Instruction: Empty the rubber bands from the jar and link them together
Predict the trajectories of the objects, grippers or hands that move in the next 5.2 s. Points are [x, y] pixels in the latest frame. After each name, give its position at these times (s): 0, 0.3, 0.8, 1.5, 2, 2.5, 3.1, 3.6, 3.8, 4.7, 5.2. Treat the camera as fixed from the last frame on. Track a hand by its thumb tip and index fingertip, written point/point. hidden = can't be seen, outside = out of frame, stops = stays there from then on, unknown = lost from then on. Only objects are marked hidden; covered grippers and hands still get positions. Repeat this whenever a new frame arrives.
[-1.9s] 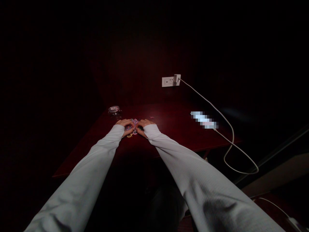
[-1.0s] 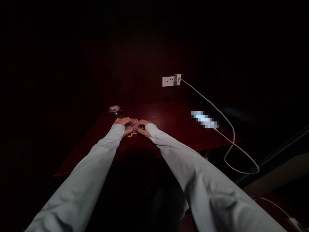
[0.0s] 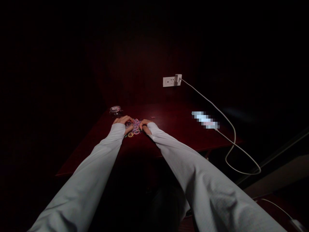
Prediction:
left hand: [131, 126]/[132, 124] [130, 124]/[131, 122] [129, 122]/[131, 122] [138, 126]/[136, 127] [138, 125]/[139, 122] [138, 126]/[136, 127] [136, 126]/[136, 126] [135, 127]/[135, 128] [137, 127]/[138, 124] [138, 126]/[140, 125] [140, 130]/[143, 123]
right hand: [143, 128]/[142, 129] [143, 127]/[142, 129] [144, 127]/[143, 128] [136, 124]/[141, 126] [135, 124]/[140, 127] [136, 125]/[140, 127] [138, 128]/[140, 128] [141, 128]/[141, 127] [140, 128]/[140, 128] [137, 124]/[141, 127] [137, 126]/[141, 128]

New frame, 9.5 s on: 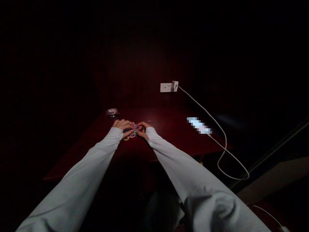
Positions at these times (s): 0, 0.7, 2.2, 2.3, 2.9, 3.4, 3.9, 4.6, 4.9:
right hand: [135, 132]/[136, 127] [136, 132]/[136, 130] [137, 133]/[137, 132] [137, 133]/[137, 132] [136, 133]/[136, 133] stops

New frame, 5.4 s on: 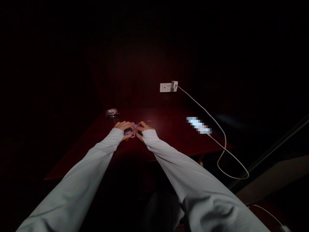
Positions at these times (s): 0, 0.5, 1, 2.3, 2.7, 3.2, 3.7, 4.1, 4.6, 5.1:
right hand: [135, 133]/[135, 133] [135, 133]/[135, 133] [135, 133]/[134, 132] [136, 130]/[136, 129] [138, 127]/[136, 127] [137, 131]/[135, 129] [136, 130]/[136, 129] [135, 132]/[135, 130] [136, 130]/[135, 131] [133, 131]/[134, 130]

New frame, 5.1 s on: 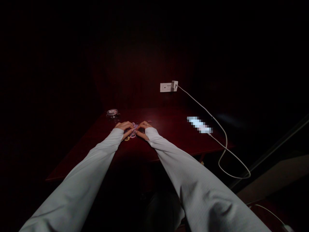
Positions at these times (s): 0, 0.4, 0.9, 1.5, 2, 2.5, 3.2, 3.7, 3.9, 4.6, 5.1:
small linked pink rubber bands: [135, 130] [135, 129] [135, 130] [134, 130] [136, 130] [135, 129] [134, 130] [135, 129] [135, 129] [142, 126] [140, 127]
left hand: [133, 128]/[134, 130] [134, 129]/[134, 130] [133, 131]/[133, 131] [131, 128]/[131, 129] [133, 129]/[132, 130] [132, 129]/[132, 130] [133, 129]/[133, 130] [132, 129]/[130, 128] [131, 129]/[129, 128] [126, 124]/[124, 126] [129, 127]/[130, 122]
right hand: [134, 131]/[135, 130] [135, 132]/[135, 132] [135, 132]/[135, 132] [135, 133]/[136, 133] [136, 132]/[138, 132] [134, 132]/[134, 130] [133, 133]/[133, 134] [134, 130]/[134, 133] [135, 130]/[135, 133] [140, 119]/[144, 129] [135, 124]/[139, 131]

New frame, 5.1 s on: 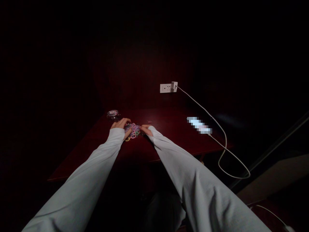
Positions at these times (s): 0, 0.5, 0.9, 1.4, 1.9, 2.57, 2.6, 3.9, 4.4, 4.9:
small linked pink rubber bands: [140, 128] [138, 129] [139, 128] [150, 123] [151, 122] [150, 123] [150, 123] hidden hidden hidden
left hand: [130, 127]/[131, 123] [134, 131]/[134, 129] [134, 130]/[133, 132] [132, 129]/[132, 131] [132, 129]/[132, 131] [128, 125]/[129, 128] [127, 124]/[128, 127] [134, 134]/[133, 124] [130, 130]/[130, 125] [126, 124]/[127, 122]
right hand: [136, 125]/[140, 132] [135, 129]/[139, 132] [136, 127]/[141, 130] [147, 120]/[152, 124] [156, 123]/[152, 121] [151, 126]/[149, 123] [151, 126]/[149, 124] [141, 135]/[135, 132] [143, 132]/[140, 130] [143, 132]/[140, 128]

